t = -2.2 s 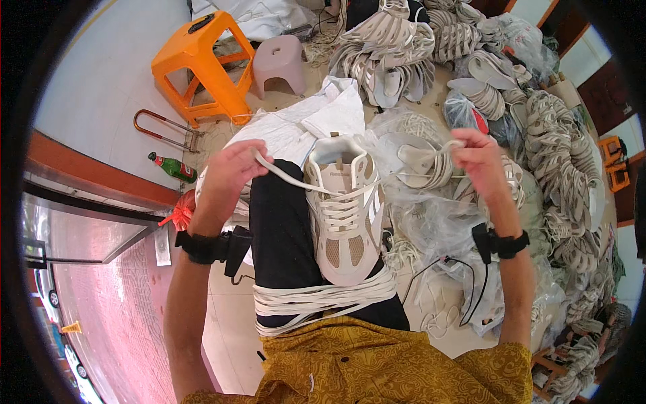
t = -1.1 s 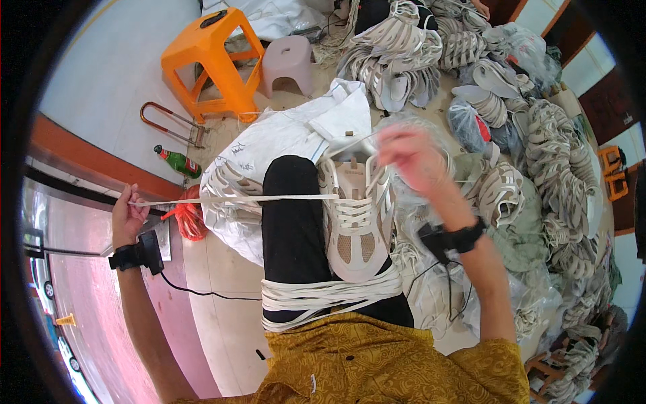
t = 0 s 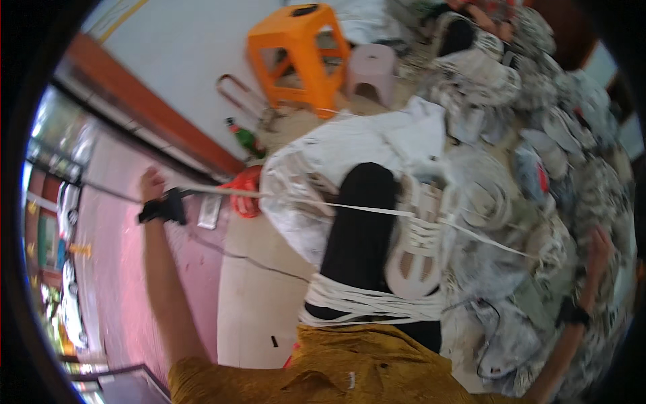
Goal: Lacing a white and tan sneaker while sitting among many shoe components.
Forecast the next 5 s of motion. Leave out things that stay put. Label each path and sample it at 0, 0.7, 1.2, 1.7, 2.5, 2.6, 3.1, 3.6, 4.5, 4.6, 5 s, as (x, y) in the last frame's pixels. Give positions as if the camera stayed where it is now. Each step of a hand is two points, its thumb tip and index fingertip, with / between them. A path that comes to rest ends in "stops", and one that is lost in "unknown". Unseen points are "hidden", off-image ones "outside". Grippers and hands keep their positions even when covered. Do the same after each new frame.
left hand: (158, 179)/(159, 170) (420, 200)/(418, 194) (415, 210)/(417, 209) (410, 212)/(413, 209) (408, 208)/(412, 205) (411, 209)/(413, 207) (415, 214)/(419, 211) (419, 215)/(426, 211) (417, 214)/(422, 211) (417, 215)/(424, 212) (412, 222)/(419, 216)
right hand: (593, 239)/(595, 228) (441, 224)/(444, 222) (432, 221)/(437, 222) (429, 222)/(431, 217) (428, 216)/(428, 207) (429, 215)/(430, 205) (427, 223)/(428, 206) (433, 220)/(434, 200) (421, 209)/(421, 193) (421, 208)/(423, 194) (416, 214)/(419, 202)

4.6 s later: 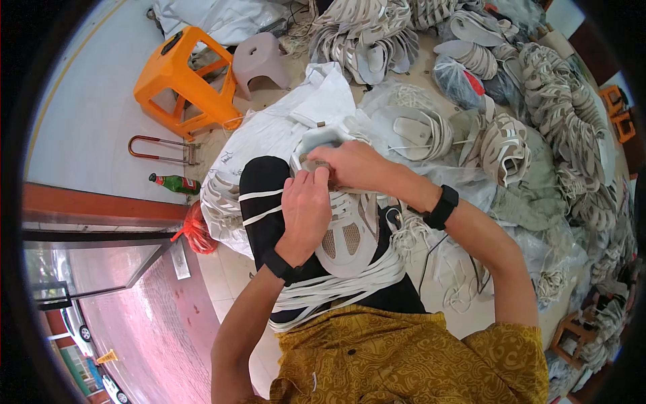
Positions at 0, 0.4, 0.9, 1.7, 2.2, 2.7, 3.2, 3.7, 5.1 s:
left hand: (323, 186)/(326, 181) (320, 196)/(323, 188) (316, 183)/(323, 183) (320, 184)/(320, 178) (321, 182)/(320, 178) (318, 184)/(321, 181) (319, 182)/(319, 182) (320, 180)/(320, 179) (314, 177)/(314, 176)
right hand: (324, 178)/(320, 162) (323, 186)/(319, 173) (348, 169)/(334, 161) (346, 172)/(348, 170) (344, 174)/(346, 171) (357, 182)/(349, 182) (351, 186)/(355, 185) (345, 185)/(351, 184) (374, 158)/(374, 156)

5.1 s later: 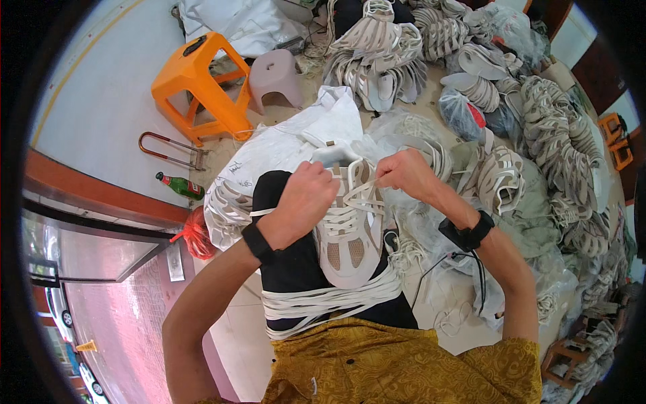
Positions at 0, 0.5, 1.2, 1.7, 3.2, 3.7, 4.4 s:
left hand: (325, 194)/(326, 193) (330, 203)/(329, 201) (116, 240)/(115, 237) (103, 252)/(102, 251) (309, 210)/(302, 191) (297, 201)/(298, 207) (217, 205)/(217, 202)
right hand: (381, 182)/(382, 180) (382, 184)/(383, 182) (392, 148)/(395, 145) (449, 111)/(450, 107) (393, 203)/(386, 186) (415, 168)/(410, 163) (544, 150)/(539, 142)

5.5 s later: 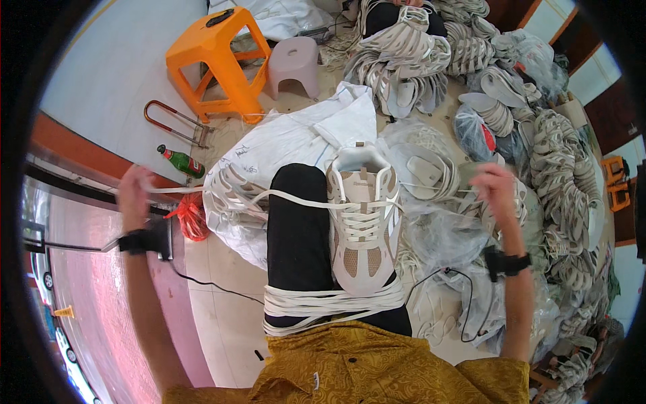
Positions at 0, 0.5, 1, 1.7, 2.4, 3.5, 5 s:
white flat shoelace: (361, 210) (352, 218) (354, 224) (358, 219) (356, 225) (358, 209) (356, 208)
left hand: (138, 169)/(143, 163) (334, 201)/(334, 198) (338, 212)/(338, 209) (344, 207)/(340, 203) (365, 203)/(364, 205) (167, 151)/(174, 136) (328, 205)/(326, 203)
right hand: (482, 178)/(477, 173) (354, 216)/(350, 215) (361, 224)/(358, 223) (379, 208)/(384, 208) (383, 209)/(385, 207) (507, 151)/(500, 149) (554, 157)/(551, 165)

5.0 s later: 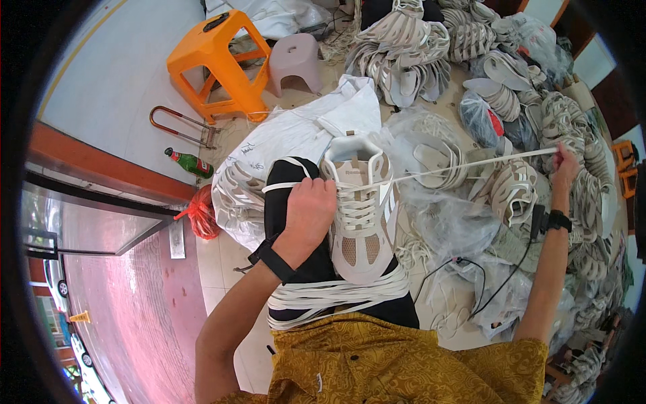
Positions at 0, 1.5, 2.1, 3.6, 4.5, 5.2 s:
white flat shoelace: (356, 197) (354, 194) (348, 209) (357, 211) (355, 211) (342, 184)
left hand: (327, 195)/(324, 193) (295, 168)/(296, 165) (330, 192)/(331, 190) (358, 183)/(357, 182) (366, 186)/(364, 186) (322, 155)/(339, 158)
right hand: (561, 137)/(558, 146) (371, 188)/(375, 181) (354, 209)/(355, 202) (378, 194)/(385, 192) (379, 194)/(382, 191) (338, 213)/(344, 201)

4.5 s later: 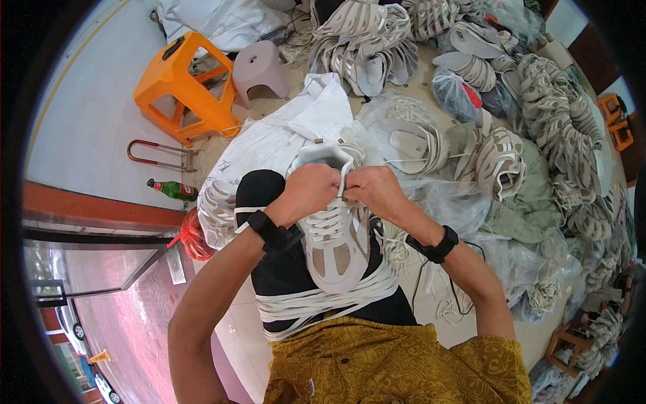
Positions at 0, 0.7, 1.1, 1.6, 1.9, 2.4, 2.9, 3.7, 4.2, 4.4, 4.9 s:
white and tan sneaker: (333, 219) (309, 228) (309, 228) (309, 228) (309, 228) (316, 218) (319, 217) stops
white flat shoelace: (327, 215) (285, 200) (311, 200) (314, 197) (315, 197) (324, 212) (318, 211) (308, 207) (309, 206) (315, 204) (322, 200)
left hand: (333, 188)/(332, 188) (245, 181)/(266, 180) (133, 190)/(135, 180) (143, 168)/(144, 159) (157, 160)/(160, 153) (307, 209)/(305, 205) (302, 199)/(305, 196) (159, 179)/(170, 166) (144, 171)/(150, 159) (126, 179)/(130, 168) (245, 168)/(252, 167)
right hand: (348, 194)/(351, 191) (297, 226)/(300, 213) (481, 89)/(472, 89) (522, 92)/(513, 86) (400, 166)/(398, 164) (331, 200)/(329, 199) (338, 207)/(332, 205) (337, 206)/(334, 204) (333, 232)/(326, 229) (360, 193)/(355, 191) (476, 103)/(466, 104)

